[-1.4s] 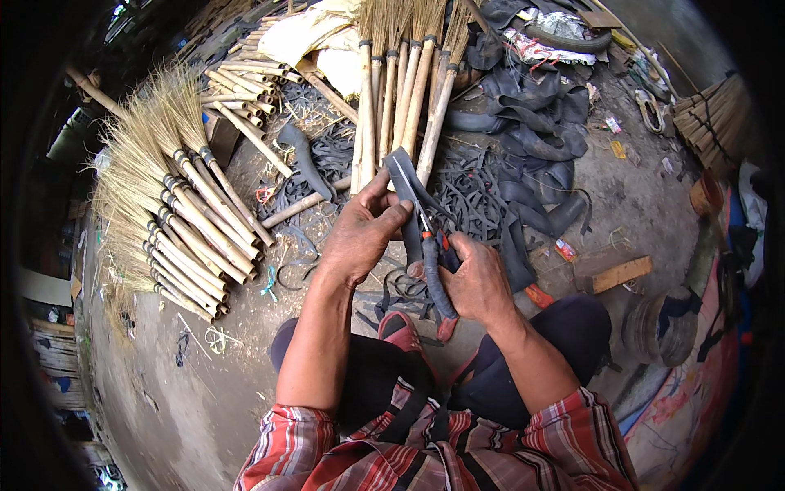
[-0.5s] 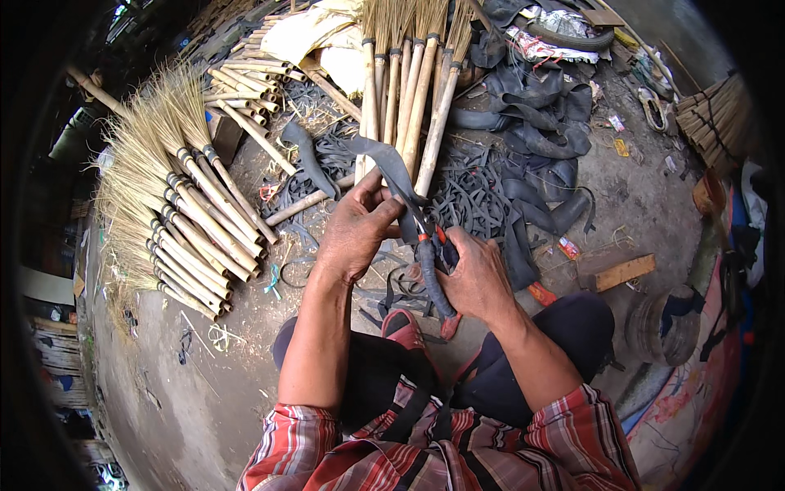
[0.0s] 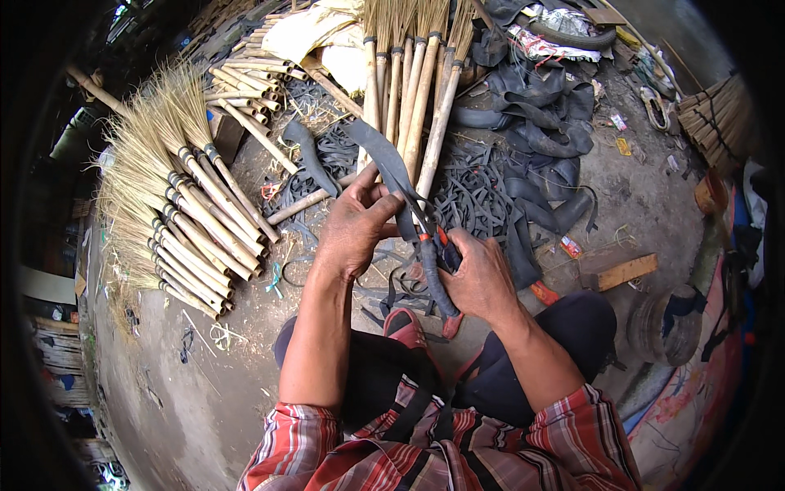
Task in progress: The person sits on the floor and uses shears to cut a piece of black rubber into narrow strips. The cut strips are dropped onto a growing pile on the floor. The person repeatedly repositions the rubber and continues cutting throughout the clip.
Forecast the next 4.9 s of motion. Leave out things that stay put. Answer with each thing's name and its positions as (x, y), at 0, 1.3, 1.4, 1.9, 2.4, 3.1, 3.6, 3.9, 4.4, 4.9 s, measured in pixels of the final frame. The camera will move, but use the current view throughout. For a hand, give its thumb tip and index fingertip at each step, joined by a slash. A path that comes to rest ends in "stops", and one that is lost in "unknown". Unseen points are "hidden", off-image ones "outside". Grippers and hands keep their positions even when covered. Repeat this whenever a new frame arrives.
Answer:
shears with wrapped orange handles: (427, 236) (429, 233) (430, 232) (430, 233) (429, 232) (430, 230) (429, 230) (431, 226) (436, 222) (500, 192)
small black rubber piece: (389, 166) (389, 160) (392, 160) (395, 169) (402, 176) (403, 183) (404, 190) (407, 200) (410, 207) (468, 189)
left hand: (404, 193)/(397, 162) (410, 201)/(397, 166) (410, 199)/(397, 164) (409, 202)/(407, 175) (412, 200)/(410, 173) (406, 190)/(410, 174) (408, 190)/(412, 171) (410, 190)/(418, 175) (415, 203)/(418, 177) (453, 206)/(447, 187)
right hand: (413, 269)/(453, 258) (411, 267)/(458, 254) (413, 268)/(458, 259) (410, 267)/(458, 258) (409, 263)/(458, 255) (418, 264)/(457, 261) (414, 263)/(452, 254) (412, 258)/(450, 254) (422, 252)/(449, 249) (461, 221)/(465, 214)

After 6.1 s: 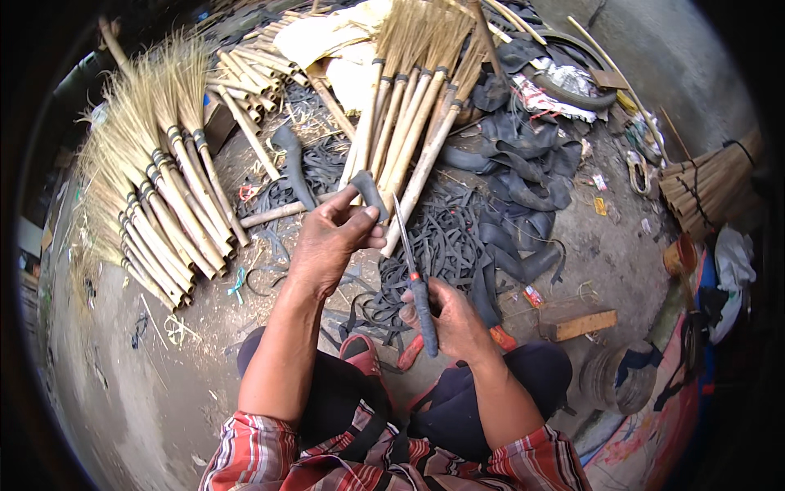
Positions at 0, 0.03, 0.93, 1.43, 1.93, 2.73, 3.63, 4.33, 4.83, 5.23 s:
small black rubber piece: (369, 193) (367, 192) (381, 199) (388, 204) (384, 201) (389, 206) (389, 212) (380, 205) (380, 205) (389, 212)
left hand: (375, 210)/(370, 192) (374, 208)/(367, 191) (387, 228)/(385, 197) (391, 233)/(388, 197) (391, 228)/(384, 190) (395, 232)/(395, 200) (393, 242)/(397, 211) (386, 225)/(390, 201) (387, 227)/(390, 197) (392, 237)/(395, 202)
right hand: (398, 311)/(410, 303) (398, 315)/(409, 306) (400, 303)/(407, 305) (397, 302)/(407, 303) (393, 303)/(408, 301) (392, 303)/(413, 305) (385, 303)/(410, 301) stops

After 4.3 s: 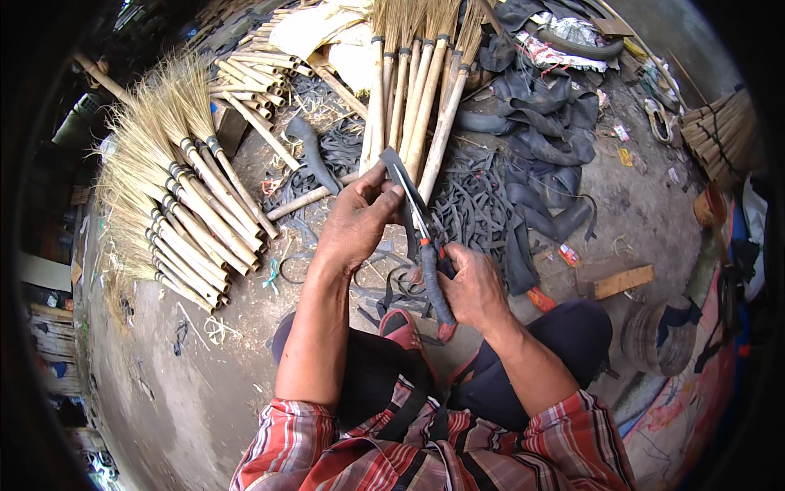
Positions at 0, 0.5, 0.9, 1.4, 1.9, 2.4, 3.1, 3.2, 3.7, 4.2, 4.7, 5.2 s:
left hand: (405, 192)/(407, 168) (407, 194)/(406, 164) (413, 203)/(412, 168) (414, 205)/(415, 172) (411, 204)/(413, 174) (410, 201)/(413, 176) (406, 197)/(412, 180) (397, 189)/(404, 173) (399, 191)/(404, 172) stops

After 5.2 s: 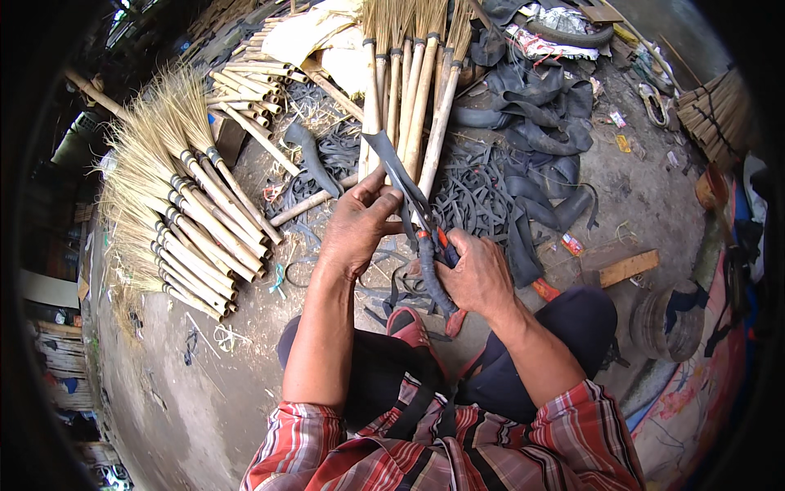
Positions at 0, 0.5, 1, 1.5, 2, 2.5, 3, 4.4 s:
shears with wrapped orange handles: (426, 233) (425, 233) (425, 233) (422, 233) (427, 228) (443, 221) (494, 206) (569, 165)
small black rubber piece: (389, 163) (389, 168) (391, 171) (393, 176) (405, 185) (426, 188) (460, 210) hidden
long wide black rubber piece: (522, 248) (522, 248) (522, 248) (522, 248) (522, 248) (522, 248) (522, 248) (538, 176)
left hand: (400, 188)/(400, 168) (397, 190)/(396, 166) (398, 187)/(399, 165) (394, 183)/(399, 164) (408, 190)/(403, 161) (438, 211)/(440, 215) (444, 210)/(443, 208) (370, 286)/(369, 282)
right hand: (411, 268)/(454, 262) (410, 269)/(454, 262) (409, 267)/(451, 259) (408, 264)/(444, 255) (409, 256)/(441, 251) (426, 249)/(439, 247) (479, 224)/(473, 252) (559, 170)/(560, 178)

